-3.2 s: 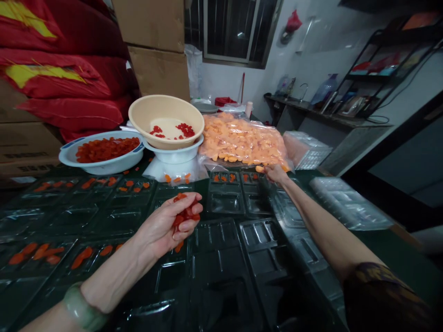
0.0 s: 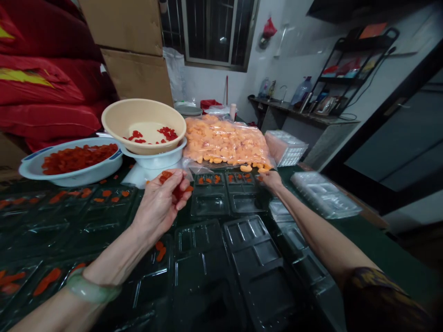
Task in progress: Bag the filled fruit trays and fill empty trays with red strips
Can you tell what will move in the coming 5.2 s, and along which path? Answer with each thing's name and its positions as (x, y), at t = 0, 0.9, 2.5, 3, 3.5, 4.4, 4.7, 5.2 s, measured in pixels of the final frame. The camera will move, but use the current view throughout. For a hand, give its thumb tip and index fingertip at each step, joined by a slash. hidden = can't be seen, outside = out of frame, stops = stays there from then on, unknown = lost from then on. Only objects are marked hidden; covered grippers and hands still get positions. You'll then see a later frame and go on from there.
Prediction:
handful of red fruit strips: (176, 186) (173, 189) (207, 222) (172, 249) (36, 273) (110, 277) (135, 263) (152, 274)
left hand: (187, 171)/(185, 176) (182, 178)/(183, 183) (222, 219)/(219, 227) (170, 256)/(176, 248) (57, 256)/(72, 264) (115, 250)/(137, 256) (139, 247)/(154, 245) (161, 257)/(171, 257)
right hand: (260, 172)/(261, 172) (275, 172)/(277, 172) unknown

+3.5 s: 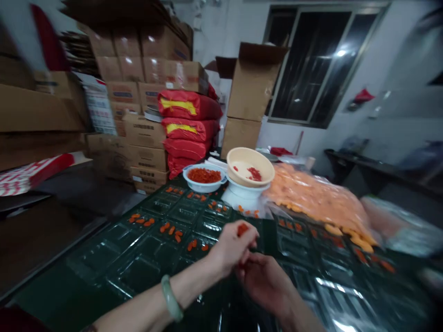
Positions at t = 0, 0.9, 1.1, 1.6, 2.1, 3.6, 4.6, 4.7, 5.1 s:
handful of red fruit strips: (243, 231) (267, 255) (266, 256) (281, 271) (303, 293) (352, 326) outside outside outside
left hand: (256, 228)/(255, 236) (269, 240)/(278, 251) (266, 247)/(277, 252) (284, 263)/(293, 267) (313, 288)/(315, 284) (355, 314)/(369, 320) outside outside outside
right hand: (244, 253)/(244, 255) (407, 270)/(409, 270) (439, 286)/outside outside outside outside outside outside outside

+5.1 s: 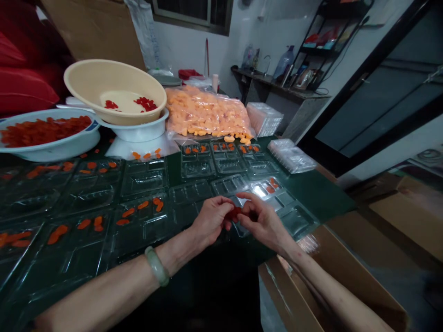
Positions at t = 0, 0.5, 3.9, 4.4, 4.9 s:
handful of red fruit strips: (233, 214) (219, 200) (163, 201) (157, 203) (166, 205)
left hand: (235, 208)/(235, 206) (222, 194)/(220, 193) (161, 201)/(164, 192) (157, 200)/(158, 193) (168, 198)/(167, 195)
right hand: (238, 217)/(235, 199) (260, 187)/(266, 185) (273, 191)/(275, 194) (269, 184)/(274, 188) (238, 178)/(239, 181)

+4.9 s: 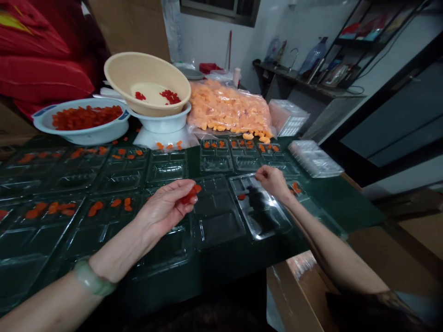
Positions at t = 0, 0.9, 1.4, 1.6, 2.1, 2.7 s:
handful of red fruit strips: (190, 194) (239, 173) hidden hidden hidden hidden
left hand: (192, 187)/(192, 184) (249, 169)/(246, 166) (251, 166)/(245, 170) (236, 173)/(241, 169) (239, 173)/(240, 167) (210, 148)/(211, 149)
right hand: (257, 176)/(258, 179) (259, 180)/(261, 182) (272, 180)/(268, 182) (259, 185)/(255, 184) (244, 199)/(244, 199) (238, 185)/(240, 188)

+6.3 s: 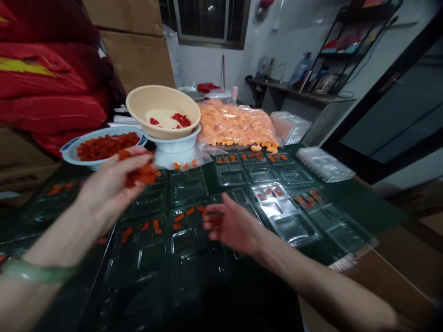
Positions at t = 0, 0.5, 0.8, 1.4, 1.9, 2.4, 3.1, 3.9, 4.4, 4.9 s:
handful of red fruit strips: (139, 172) (165, 272) (164, 267) (128, 273) (142, 290) (139, 293) (144, 285) (125, 289) (104, 306) outside
left hand: (147, 159)/(144, 155) (181, 251)/(185, 243) (174, 237)/(178, 228) (135, 247)/(135, 242) (153, 261)/(157, 260) (152, 261)/(154, 261) (157, 258)/(157, 256) (138, 263)/(138, 260) (115, 279)/(114, 277) (50, 315)/(50, 313)
right hand: (226, 195)/(213, 209) (189, 227)/(182, 234) (172, 237)/(170, 238) (220, 200)/(226, 205) (227, 195)/(225, 195) (224, 187)/(229, 195) (237, 186)/(243, 193) (234, 191)/(244, 196) (233, 193)/(242, 192) (221, 206)/(218, 207)

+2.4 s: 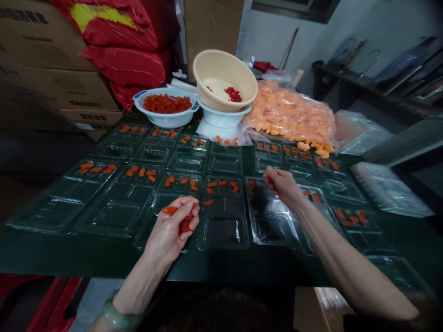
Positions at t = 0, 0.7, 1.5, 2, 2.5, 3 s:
handful of red fruit strips: (183, 220) (187, 217) (175, 213) (160, 217) (120, 225) (128, 236)
left hand: (196, 203)/(195, 204) (200, 202)/(198, 201) (186, 199)/(185, 198) (169, 203)/(168, 202) (128, 207)/(129, 205) (137, 212)/(139, 219)
right hand: (264, 169)/(265, 179) (275, 173)/(279, 182) (271, 176)/(279, 186) (270, 179)/(278, 181) (259, 184)/(255, 185) (209, 200)/(208, 203)

